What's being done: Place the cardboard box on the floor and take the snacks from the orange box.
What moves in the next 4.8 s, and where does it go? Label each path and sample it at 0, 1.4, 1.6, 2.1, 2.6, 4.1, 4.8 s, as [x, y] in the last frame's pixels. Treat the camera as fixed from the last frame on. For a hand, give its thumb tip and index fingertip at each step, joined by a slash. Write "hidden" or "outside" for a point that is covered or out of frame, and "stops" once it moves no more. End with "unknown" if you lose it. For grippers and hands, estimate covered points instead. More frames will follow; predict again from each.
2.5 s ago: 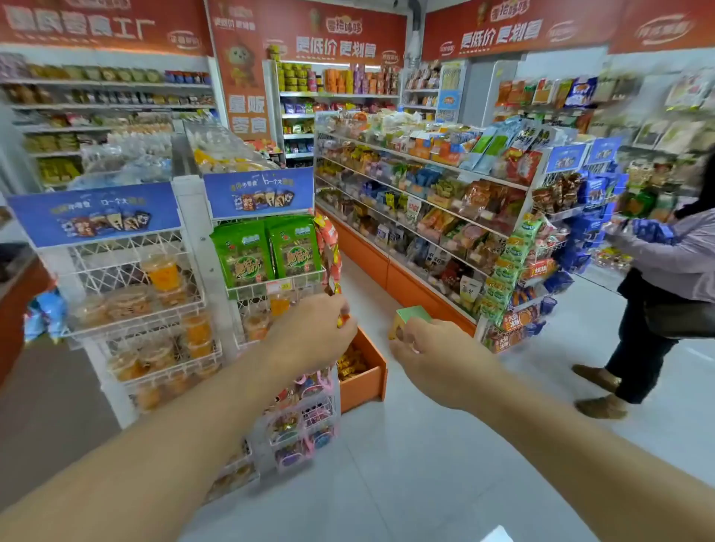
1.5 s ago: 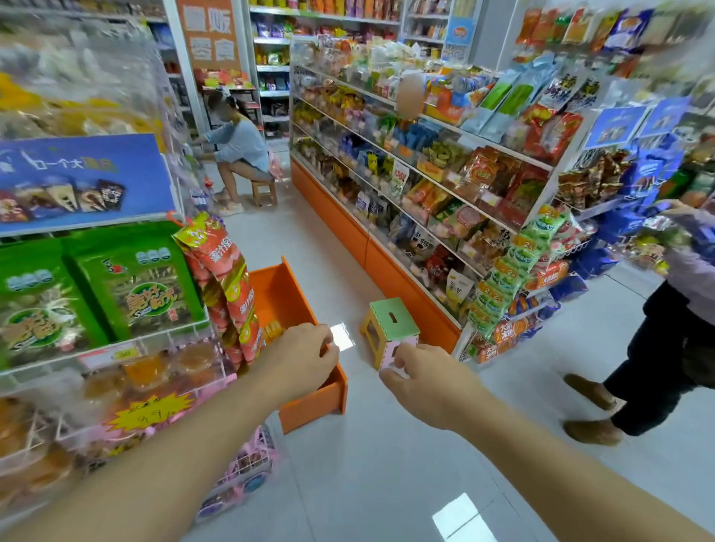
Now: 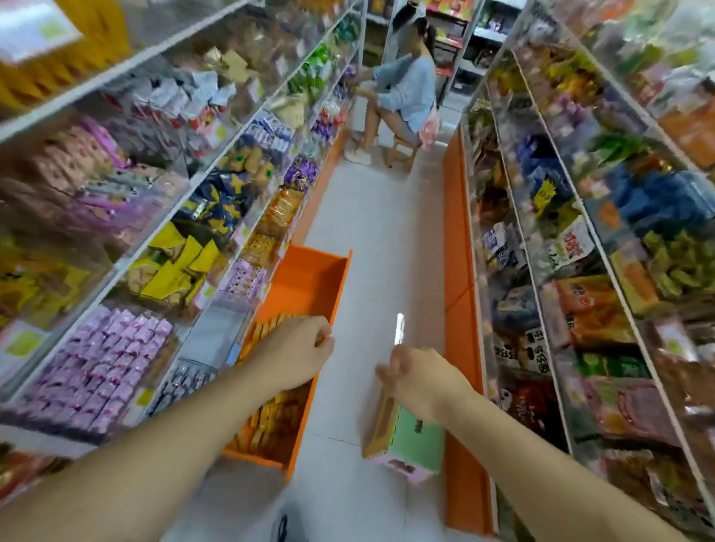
orange snack bar: hidden hidden hidden hidden hidden [253, 381] [275, 361]
left hand: [332, 336]/[330, 337] [242, 377]/[239, 374] [267, 376]/[265, 377] [271, 381]/[264, 385] [279, 375]/[273, 376] [259, 380]/[250, 377] [264, 356]/[268, 354]
right hand: [378, 362]/[394, 374] [261, 327]/[275, 325] [271, 329]/[283, 325] [278, 360]/[278, 357] [285, 349]/[288, 348] [279, 355]/[272, 349] [272, 343]/[274, 341]

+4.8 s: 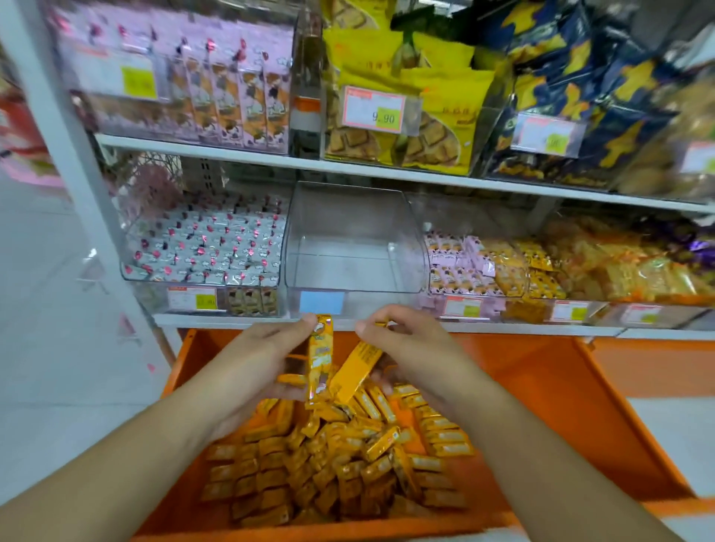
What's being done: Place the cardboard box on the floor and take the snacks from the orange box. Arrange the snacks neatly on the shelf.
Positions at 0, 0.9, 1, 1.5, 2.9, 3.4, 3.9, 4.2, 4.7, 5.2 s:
orange snack bar: [321, 358] [315, 359] [310, 364] [327, 372] [377, 234] [376, 232] stops
orange snack bar: [356, 367] [358, 356] [368, 351] [364, 369] [389, 233] [388, 236] [389, 236] [388, 233] stops
left hand: [317, 317]/[333, 339] [342, 361]/[347, 360] [333, 378]/[337, 370] [337, 366]/[331, 352] [388, 229]/[383, 219] [377, 231]/[379, 208] [387, 255]/[384, 210] [384, 255]/[382, 209] [377, 245]/[380, 207] [376, 247]/[376, 205]
right hand: [356, 325]/[368, 337] [362, 350]/[368, 346] [367, 342]/[376, 340] [353, 376]/[359, 352] [423, 268]/[420, 258] [423, 274]/[420, 256] stops

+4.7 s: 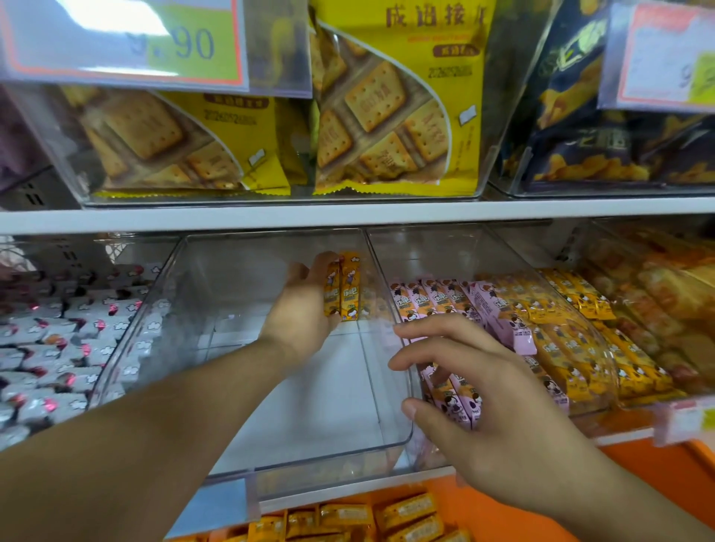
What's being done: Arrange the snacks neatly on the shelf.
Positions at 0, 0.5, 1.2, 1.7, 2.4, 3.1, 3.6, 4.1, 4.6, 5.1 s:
left hand: [334, 316]/[331, 256] [331, 323]/[320, 256] outside outside outside outside outside outside outside outside
right hand: [408, 406]/[396, 374] [408, 406]/[397, 373] outside outside outside outside outside outside outside outside

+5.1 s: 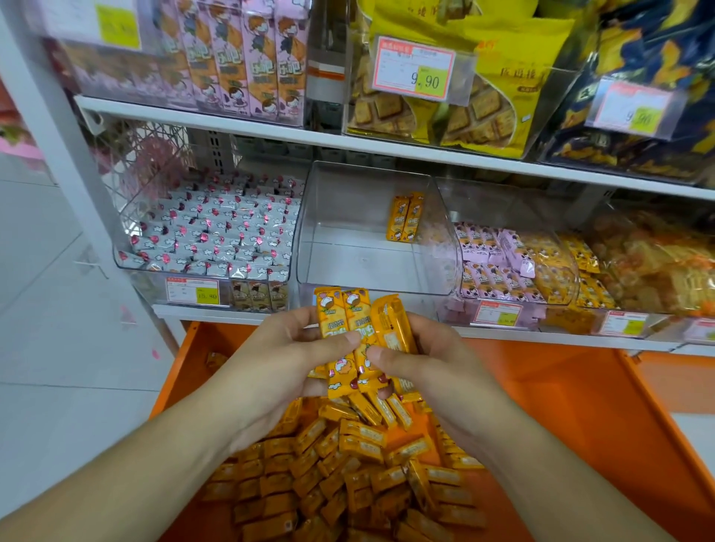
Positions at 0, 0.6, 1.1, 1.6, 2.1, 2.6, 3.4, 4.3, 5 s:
bunch of three orange snack bars: [364, 342] [361, 323] [362, 395] [373, 347] [359, 326] [355, 321] [374, 345] [376, 352] [372, 226]
left hand: [356, 339]/[356, 323] [359, 336]/[362, 319] [352, 442]/[354, 413] [353, 384]/[353, 371] [359, 345]/[358, 329] [356, 338]/[354, 322] [373, 367]/[375, 348] [375, 345]/[374, 333] [360, 219]/[353, 208]
right hand: [372, 353]/[364, 331] [358, 350]/[372, 322] [379, 407]/[376, 373] [433, 294]/[413, 320] [378, 339]/[391, 305] [381, 353]/[382, 299] [408, 321]/[403, 294] [390, 336]/[397, 327] [381, 213]/[386, 199]

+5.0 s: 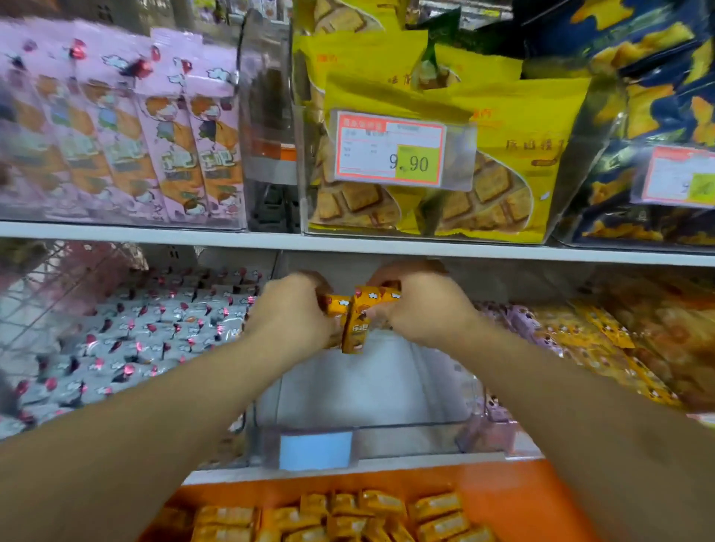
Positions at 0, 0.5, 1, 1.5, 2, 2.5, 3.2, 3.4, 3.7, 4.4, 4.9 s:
bunch of three orange snack bars: [357, 316] [358, 304] [358, 304] [357, 303] [375, 301] [354, 306] stops
left hand: [340, 322]/[330, 306] [344, 292]/[340, 288] [350, 294]/[344, 285] [341, 291]/[331, 295] [356, 319]/[343, 314] outside outside outside outside outside outside/[365, 522]
right hand: [366, 311]/[370, 291] [362, 295]/[367, 275] [361, 294]/[365, 275] [375, 288]/[377, 265] [411, 322]/[417, 293] outside outside outside outside outside/[376, 541] outside/[369, 513]

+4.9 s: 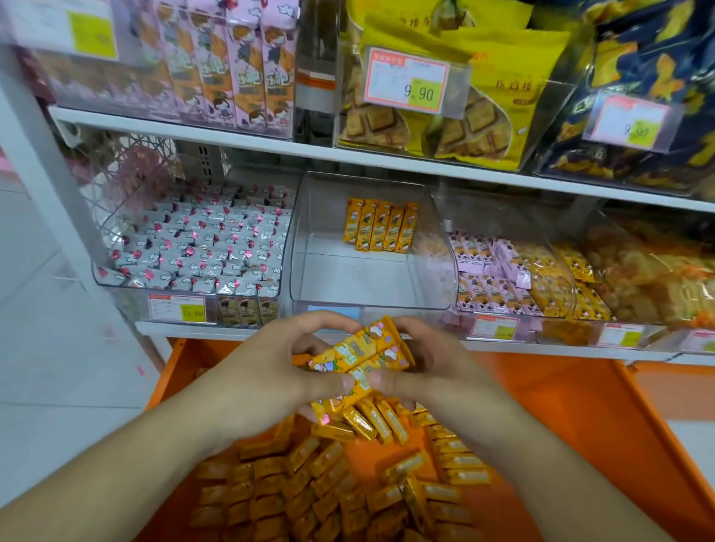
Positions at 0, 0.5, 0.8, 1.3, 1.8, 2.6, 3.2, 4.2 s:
pair of orange snack bars: [360, 360] [357, 342] [340, 351] [352, 250] [337, 211] [334, 223] [333, 218] [328, 224]
left hand: [355, 383]/[366, 329] [347, 355]/[342, 338] [352, 329]/[339, 315] [364, 246]/[354, 234] [329, 203]/[331, 187] [331, 210]/[326, 202] [334, 210]/[332, 196] [305, 481]/[315, 473]
right hand: [367, 375]/[368, 333] [382, 342]/[382, 326] [351, 376]/[377, 365] [354, 260]/[355, 202] [348, 214]/[348, 188] [343, 214]/[348, 197] [346, 214]/[356, 195] [380, 500]/[362, 478]

